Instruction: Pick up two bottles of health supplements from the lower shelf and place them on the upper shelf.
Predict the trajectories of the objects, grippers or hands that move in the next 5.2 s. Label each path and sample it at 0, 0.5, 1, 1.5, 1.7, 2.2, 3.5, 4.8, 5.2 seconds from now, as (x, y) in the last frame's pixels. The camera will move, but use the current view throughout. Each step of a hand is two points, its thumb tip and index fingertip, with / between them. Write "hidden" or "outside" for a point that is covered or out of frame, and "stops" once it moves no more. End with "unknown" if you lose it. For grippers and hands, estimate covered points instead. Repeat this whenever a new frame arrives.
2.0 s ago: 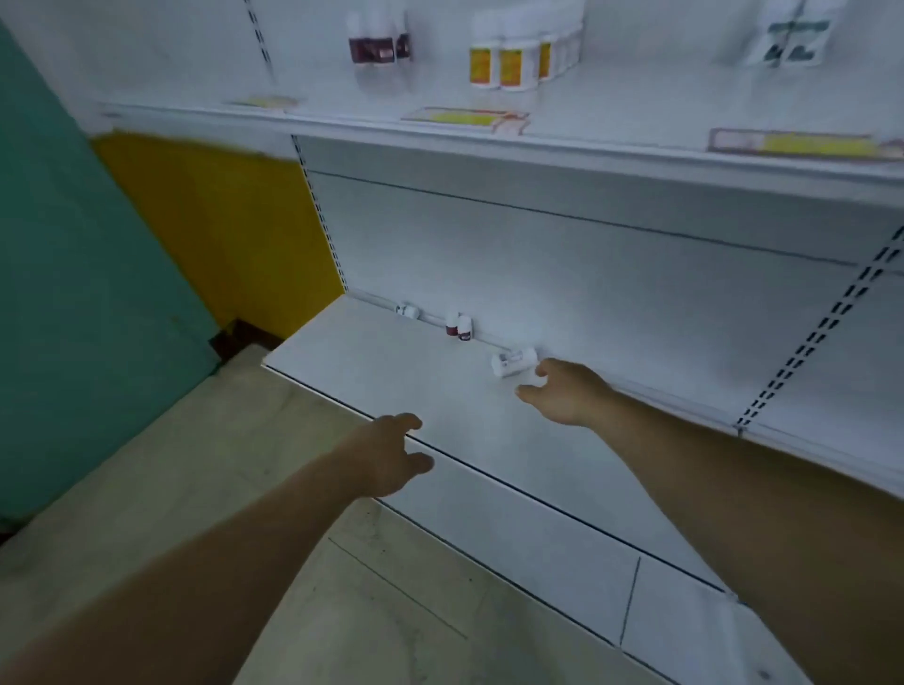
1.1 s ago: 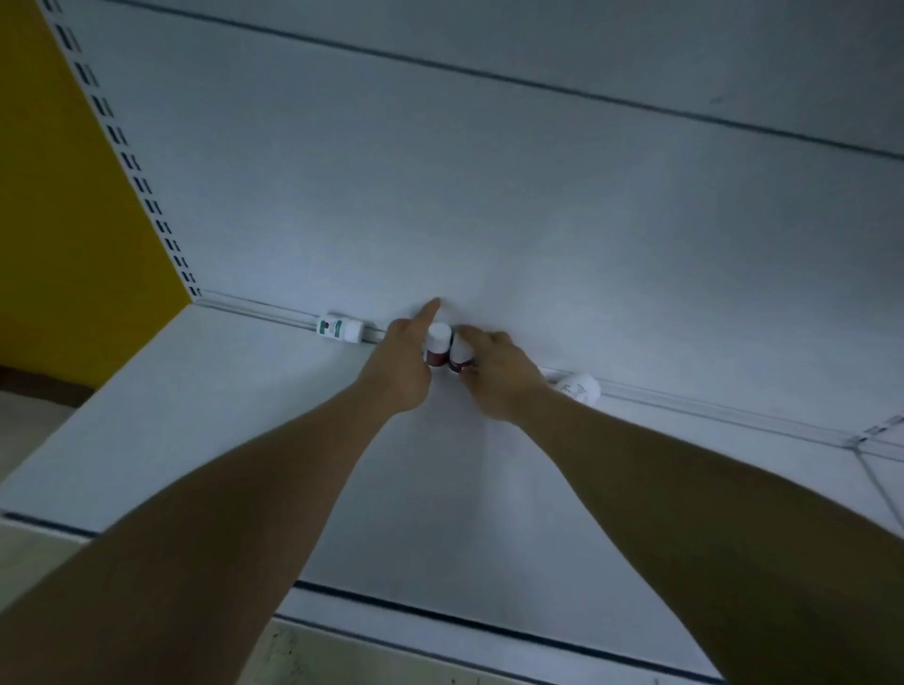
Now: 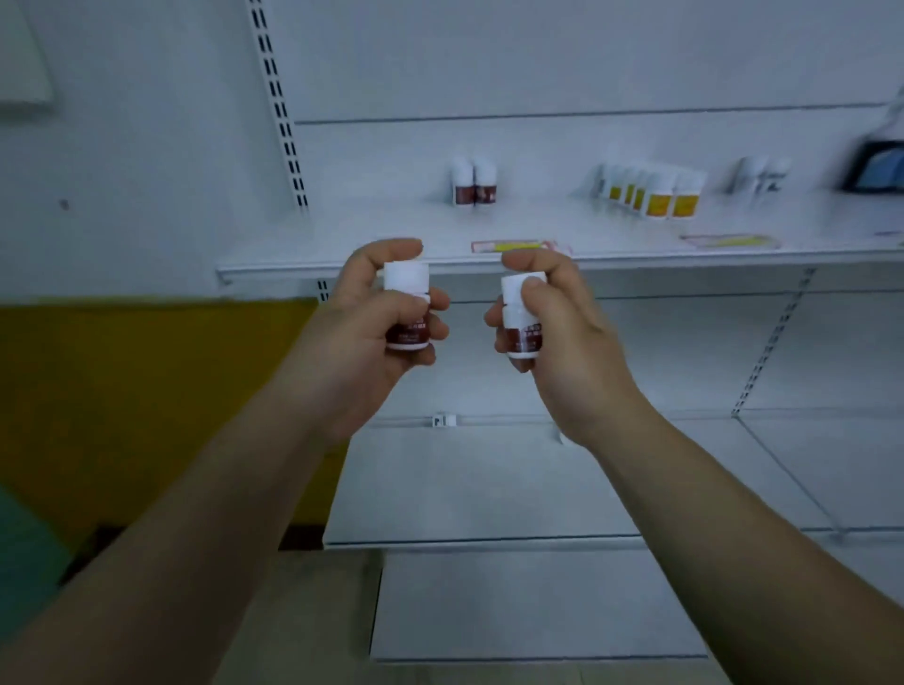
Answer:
small white bottle with dark red label: (407, 305) (448, 211) (466, 189) stops
small white bottle with dark red label: (523, 315) (505, 181) (496, 188) stops
small white bottle with green label: (445, 421) (445, 421) (445, 421) (445, 421) (445, 421) (445, 421) (443, 418) (536, 306) (840, 198)
larger white bottle with dark picture label: (562, 436) (562, 436) (562, 436) (562, 436) (562, 436) (562, 436) (565, 421) (688, 321) outside
left hand: (414, 312)/(427, 257) (457, 211)/(462, 172) (466, 193)/(458, 166) (468, 193)/(451, 183) (474, 191)/(450, 170) (518, 316)/(505, 273) (451, 432)/(442, 409) (525, 296)/(579, 222) (828, 163)/outside
right hand: (522, 284)/(502, 264) (501, 164)/(493, 152) (497, 183)/(498, 164) (485, 188)/(501, 169) (491, 176)/(506, 157) (526, 233)/(544, 207) (541, 428)/(554, 413) (680, 276)/(657, 261) outside

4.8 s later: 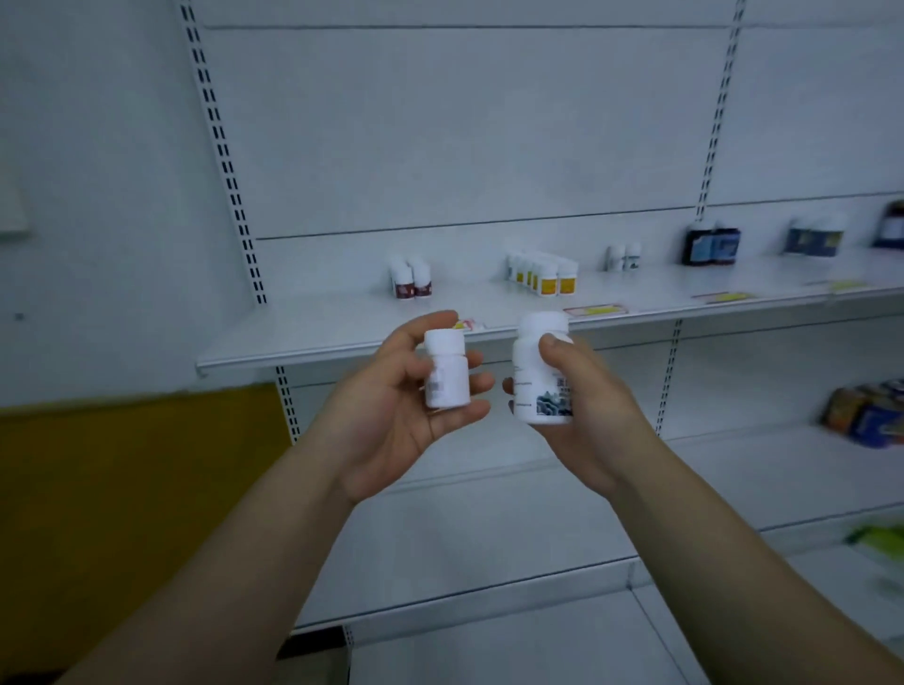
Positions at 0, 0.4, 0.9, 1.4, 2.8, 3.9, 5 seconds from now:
small white bottle with green label: (446, 369) (611, 291) (586, 287) (648, 267) (619, 261) hidden hidden
larger white bottle with dark picture label: (542, 369) (706, 287) (728, 272) (730, 242) (710, 249) outside outside
left hand: (440, 363)/(464, 317) (606, 271)/(643, 247) (592, 286)/(605, 257) (649, 276)/(662, 249) (627, 265)/(604, 242) outside outside
right hand: (535, 342)/(522, 334) (681, 257)/(676, 252) (706, 238)/(692, 244) (730, 199)/(702, 220) (691, 254)/(690, 234) outside outside

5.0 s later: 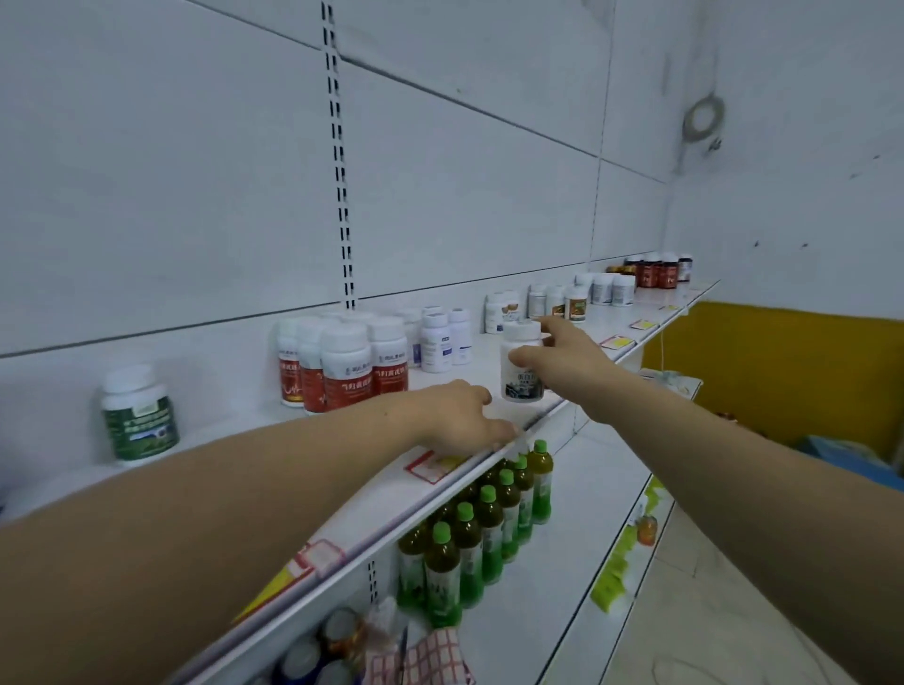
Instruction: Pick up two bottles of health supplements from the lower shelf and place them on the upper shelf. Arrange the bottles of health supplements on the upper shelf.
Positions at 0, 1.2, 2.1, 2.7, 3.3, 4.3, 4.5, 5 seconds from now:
larger white bottle with dark picture label: (521, 362) (528, 314) (552, 294) hidden hidden hidden hidden hidden
left hand: (524, 423)/(488, 390) (540, 357)/(505, 347) (521, 360)/(471, 352) unknown
right hand: (511, 347)/(520, 326) (523, 312)/(517, 304) (491, 301)/(471, 282) unknown

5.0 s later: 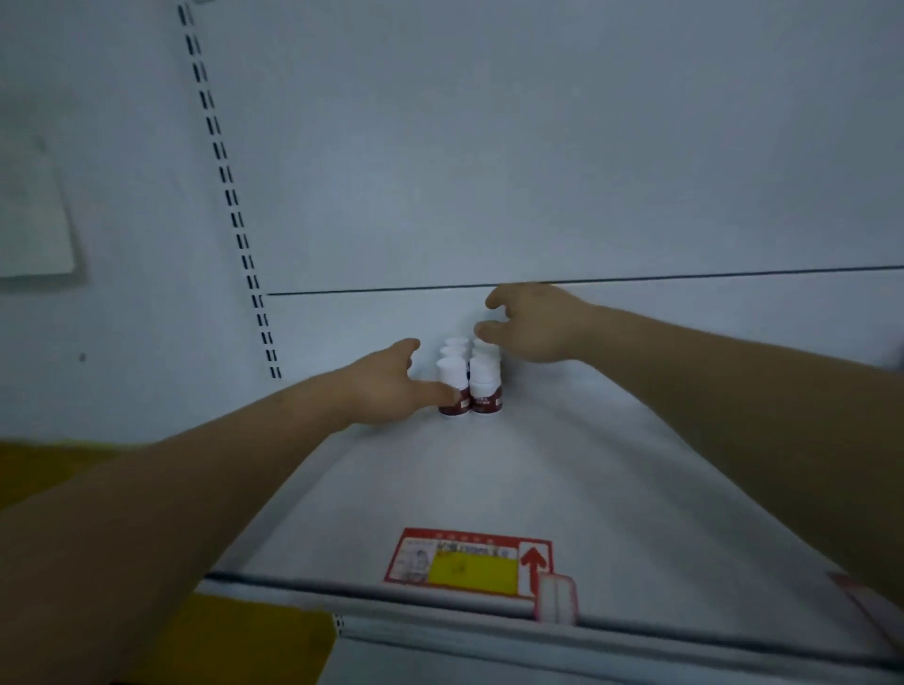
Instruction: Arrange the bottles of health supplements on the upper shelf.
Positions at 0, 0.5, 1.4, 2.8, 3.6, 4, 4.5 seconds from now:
small white bottle with yellow label: (767, 441) (767, 441) (767, 441) (767, 441) (748, 434) stops
left hand: (457, 393)/(420, 346) (471, 404)/(472, 353) (464, 383)/(461, 334) (828, 451)/(752, 334) (816, 431)/(758, 350) (701, 349)/(673, 329) (682, 343)/(677, 329)
right hand: (477, 322)/(490, 299) (501, 342)/(495, 369) (489, 346)/(489, 357) (735, 340)/(721, 320) (739, 339)/(714, 360) (799, 371)/(755, 350) (782, 338)/(752, 315)

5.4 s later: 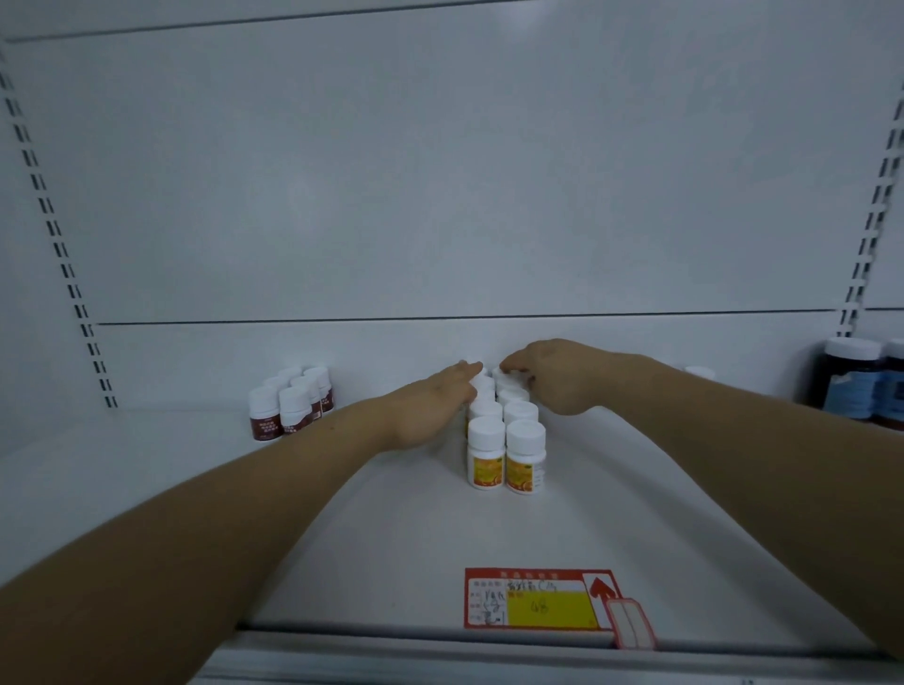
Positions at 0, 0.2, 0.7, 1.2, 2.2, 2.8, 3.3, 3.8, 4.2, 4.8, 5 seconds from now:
left hand: (470, 384)/(476, 362) (477, 396)/(479, 366) (475, 393)/(481, 372) (472, 378)/(478, 367) (454, 405)/(473, 360) (445, 405)/(467, 350) (442, 433)/(478, 376) (500, 485)/(498, 393) (511, 467)/(506, 393) (492, 449)/(490, 384) (492, 446)/(490, 391)
right hand: (529, 380)/(503, 357) (531, 384)/(505, 352) (530, 390)/(504, 358) (538, 392)/(512, 362) (540, 385)/(516, 355) (547, 389)/(523, 361) (562, 399)/(517, 371) (553, 430)/(504, 392) (522, 443)/(504, 405) (519, 446)/(508, 398) (515, 448)/(510, 398)

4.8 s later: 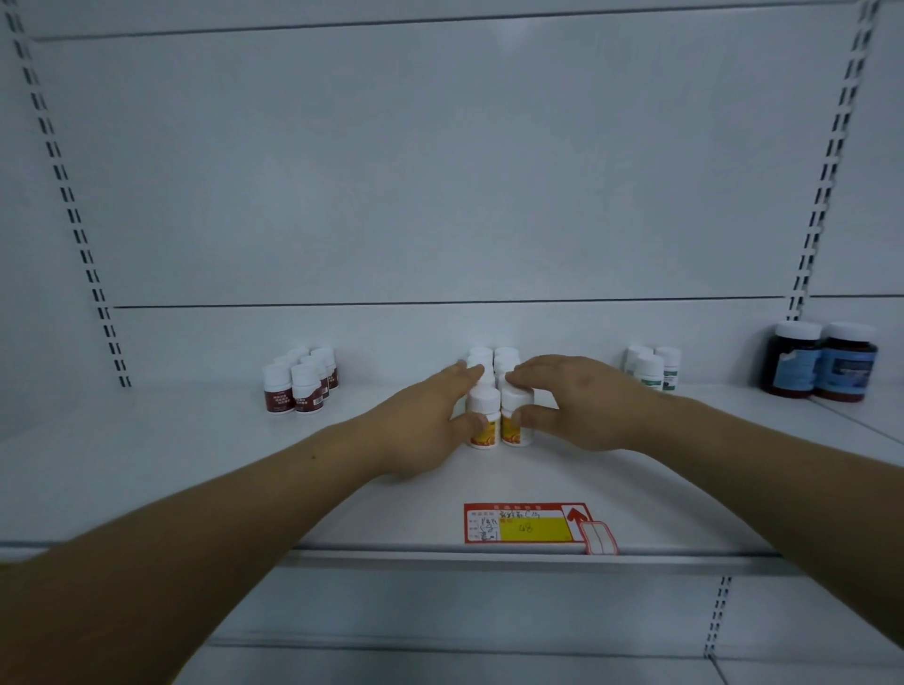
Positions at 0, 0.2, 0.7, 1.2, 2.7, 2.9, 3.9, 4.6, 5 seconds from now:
left hand: (486, 412)/(483, 358) (485, 410)/(483, 365) (491, 409)/(484, 369) (490, 408)/(485, 364) (662, 386)/(631, 344) (650, 380)/(638, 349) (511, 429)/(480, 355) (523, 396)/(494, 356) (523, 400)/(484, 356)
right hand: (509, 409)/(499, 370) (505, 411)/(500, 371) (506, 409)/(500, 372) (505, 408)/(499, 362) (673, 371)/(656, 347) (676, 366)/(657, 348) (537, 376)/(520, 352) (542, 372)/(521, 340) (537, 377)/(515, 348)

